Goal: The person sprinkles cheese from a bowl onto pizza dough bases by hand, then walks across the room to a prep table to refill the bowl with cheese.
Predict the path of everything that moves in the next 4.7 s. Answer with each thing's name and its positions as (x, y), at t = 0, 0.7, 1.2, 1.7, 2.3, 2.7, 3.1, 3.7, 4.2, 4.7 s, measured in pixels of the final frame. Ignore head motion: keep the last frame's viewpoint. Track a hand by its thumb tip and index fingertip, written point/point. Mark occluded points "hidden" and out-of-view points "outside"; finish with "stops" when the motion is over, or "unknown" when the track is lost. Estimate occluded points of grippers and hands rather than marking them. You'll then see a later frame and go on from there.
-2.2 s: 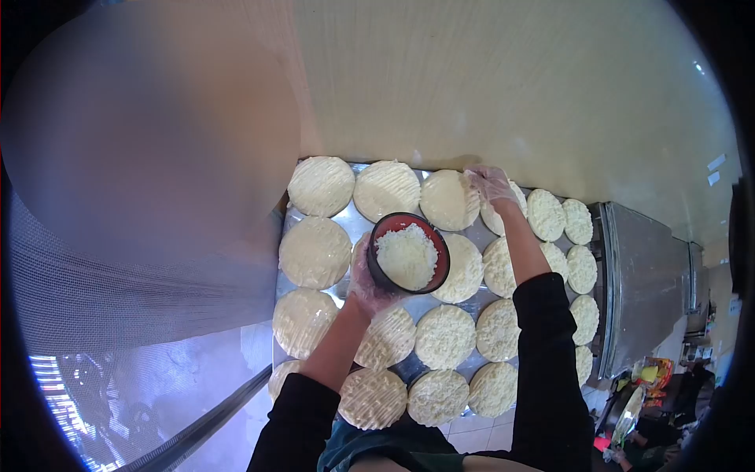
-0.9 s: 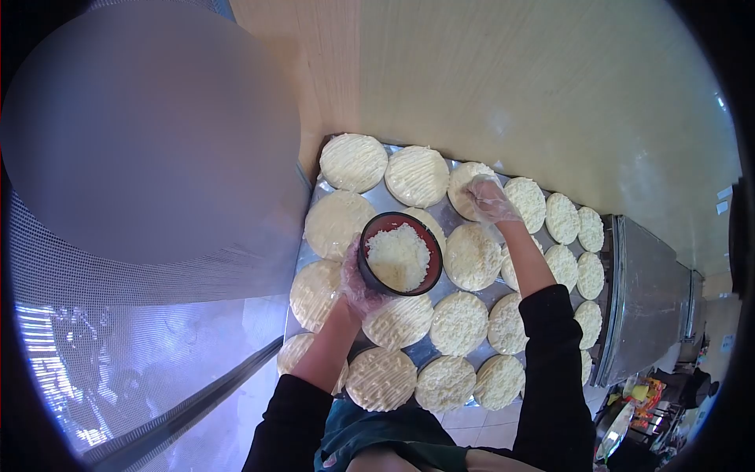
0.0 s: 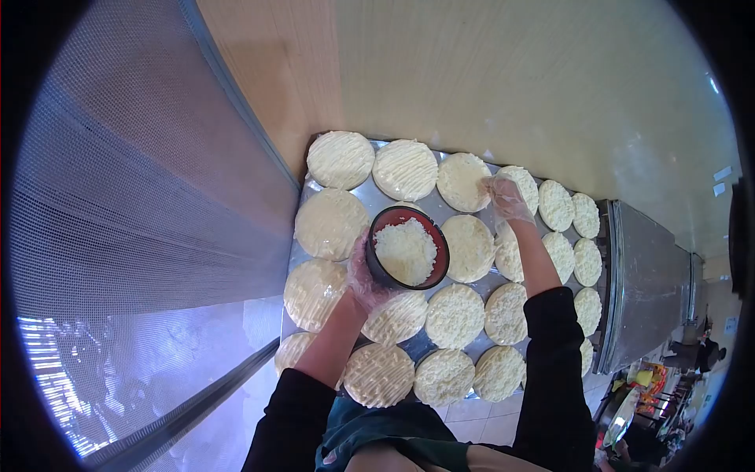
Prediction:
black and red bowl of cheese: hidden (414, 260) (443, 217) (416, 223) (400, 226) (399, 227) (400, 227) (403, 228) (405, 230) (413, 262)
right hand: (486, 188)/(485, 184) (423, 273)/(412, 260) (472, 185)/(464, 178) (471, 177)/(467, 174) (472, 177)/(470, 176) (484, 172)/(484, 171) (487, 166)/(486, 166) (484, 159)/(482, 159) (492, 172)/(492, 171) (407, 288)/(393, 259)

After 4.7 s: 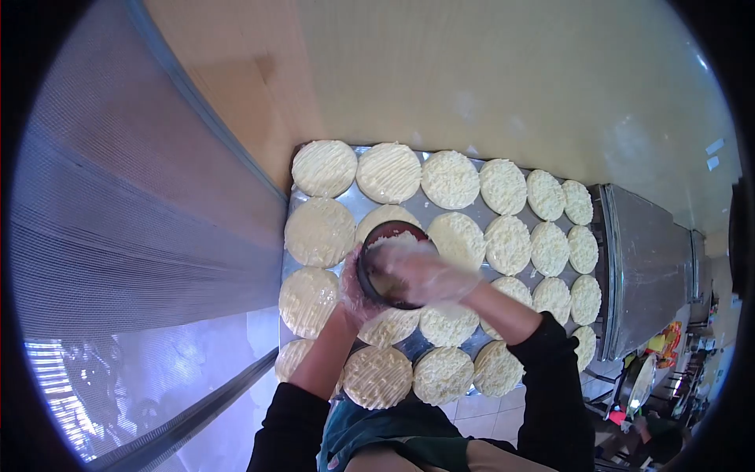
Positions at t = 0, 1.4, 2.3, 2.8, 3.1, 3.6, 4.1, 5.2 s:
black and red bowl of cheese: (398, 264) (311, 265) (308, 271) (306, 274) (314, 273) (327, 272) (346, 246) (316, 256)
left hand: (351, 246)/(393, 241) (266, 255)/(303, 243) unknown
right hand: (393, 290)/(376, 262) (393, 141)/(393, 140) (376, 166)/(372, 161) (377, 183)/(374, 178) (389, 173)/(386, 167) (342, 303)/(337, 297) (343, 268)/(335, 258) (419, 160)/(419, 160)

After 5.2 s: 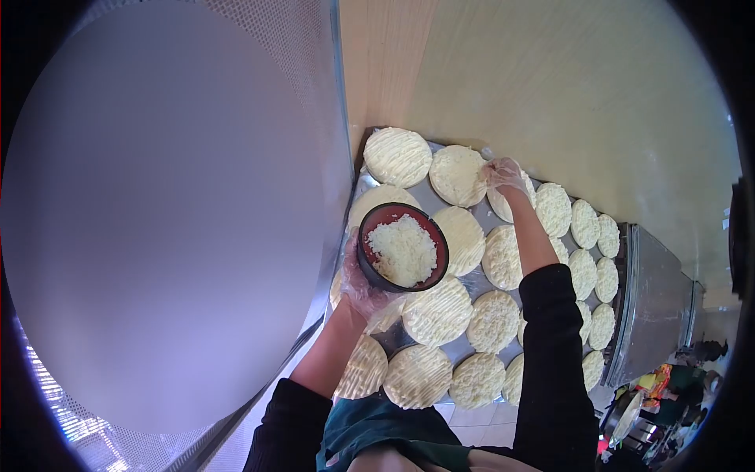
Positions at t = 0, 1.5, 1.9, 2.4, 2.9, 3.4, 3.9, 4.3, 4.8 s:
black and red bowl of cheese: (403, 247) (407, 250) (418, 248) (415, 236) (395, 239) (386, 246) (378, 275) (379, 271) (374, 267)
left hand: (354, 231)/(398, 222) (363, 226)/(405, 224) (375, 222)/(417, 222) (370, 213)/(412, 211) (347, 219)/(390, 214) (338, 226)/(382, 221) (329, 249)/(377, 247) (327, 247)/(375, 243) (321, 245)/(371, 240)
right hand: (486, 169)/(486, 169) (414, 267)/(403, 254) (417, 252)/(413, 238) (472, 162)/(467, 158) (475, 159)/(474, 157) (447, 161)/(447, 159) (382, 305)/(367, 296) (389, 263)/(381, 253) (475, 168)/(474, 168)

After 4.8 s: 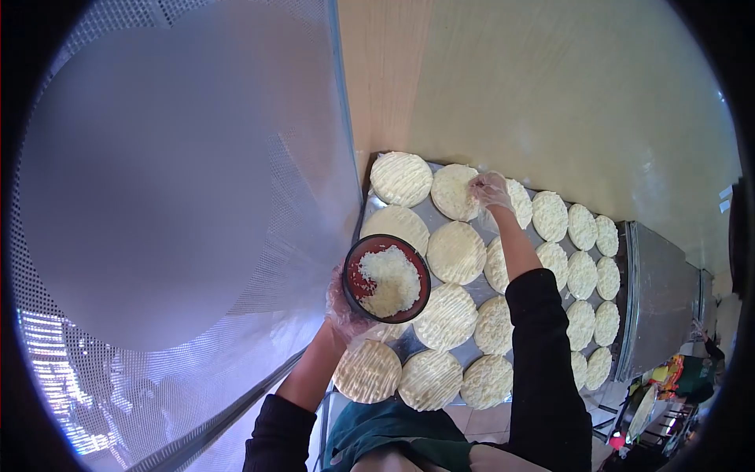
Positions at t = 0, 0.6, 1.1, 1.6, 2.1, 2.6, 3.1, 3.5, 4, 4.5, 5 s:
black and red bowl of cheese: (386, 278) (377, 269) (374, 270) (381, 280) (372, 271) (366, 280) (362, 284) (359, 286) (359, 286) (359, 283) (364, 299)
left hand: (338, 261)/(382, 256) (331, 253)/(374, 249) (332, 248)/(373, 245) (342, 253)/(382, 255) (329, 249)/(370, 247) (324, 257)/(365, 257) (320, 264)/(360, 262) (316, 267)/(353, 264) (313, 268)/(355, 264) (315, 267)/(355, 262) (322, 284)/(365, 279)
right hand: (473, 184)/(472, 184) (421, 157)/(421, 155) (375, 272)/(370, 256) (387, 304)/(373, 298) (401, 190)/(391, 182) (396, 147)/(399, 148) (384, 162)/(378, 159) (380, 176)/(376, 172) (394, 188)/(389, 184) (412, 186)/(410, 183) (374, 323)/(361, 309)

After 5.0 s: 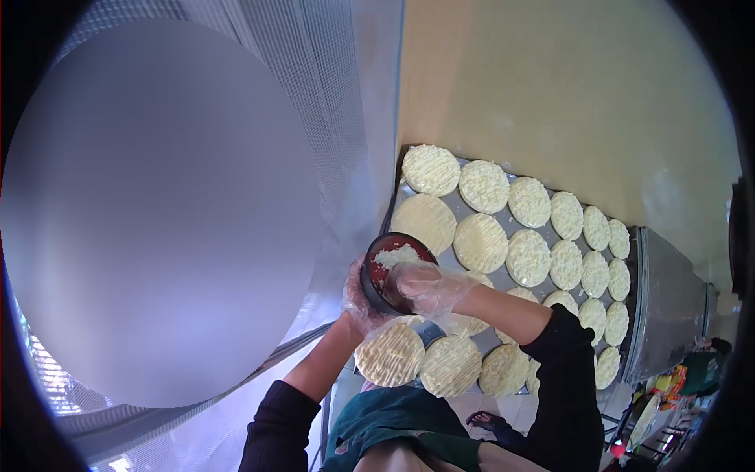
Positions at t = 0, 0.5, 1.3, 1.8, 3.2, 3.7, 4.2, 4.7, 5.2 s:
black and red bowl of cheese: (400, 274) (403, 281) (419, 234) (412, 240) (413, 236) (416, 258) (433, 300) (466, 288) (441, 288)
left hand: (361, 256)/(401, 255) (368, 260)/(410, 263) (379, 215)/(417, 215) (370, 225)/(407, 223) (369, 234)/(405, 218) (373, 240)/(411, 238) (397, 273)/(437, 278) (432, 265)/(466, 265) (402, 272)/(434, 264)
right hand: (406, 300)/(393, 286) (388, 306)/(374, 291) (440, 156)/(436, 153) (432, 155)/(430, 154) (429, 169)/(425, 165) (413, 258)/(407, 240) (425, 338)/(408, 318) (490, 275)/(473, 260) (494, 217)/(490, 214)

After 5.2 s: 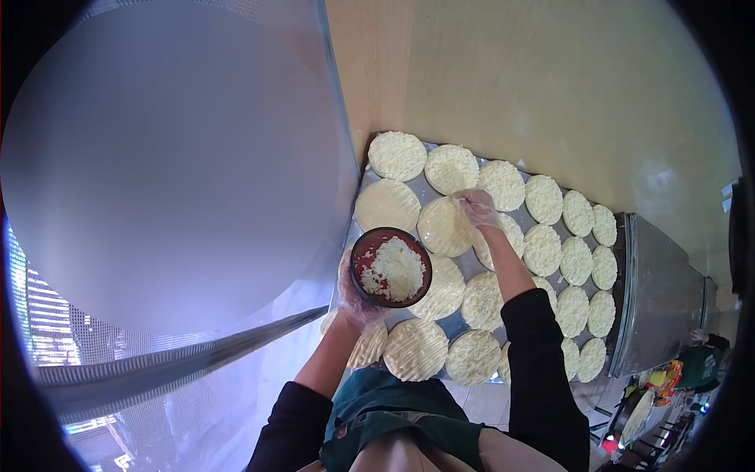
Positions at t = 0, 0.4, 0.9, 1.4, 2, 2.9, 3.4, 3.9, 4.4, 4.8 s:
black and red bowl of cheese: (390, 268) (371, 278) (366, 281) (374, 279) (391, 276) (420, 275) (413, 260) (388, 264) stops
left hand: (351, 252)/(384, 245) (334, 266)/(367, 257) (325, 267)/(360, 259) (333, 265)/(370, 258) (351, 258)/(387, 253) (389, 253)/(424, 258) (379, 242)/(411, 240) (352, 250)/(388, 242) (346, 251)/(385, 244) (346, 250)/(385, 242)
right hand: (459, 200)/(455, 198) (444, 206)/(438, 203) (435, 229)/(433, 225) (452, 242)/(443, 238) (469, 231)/(464, 227) (411, 289)/(398, 284) (457, 221)/(453, 216) (451, 208)/(448, 208) (464, 218)/(461, 216) (474, 211)/(471, 211)

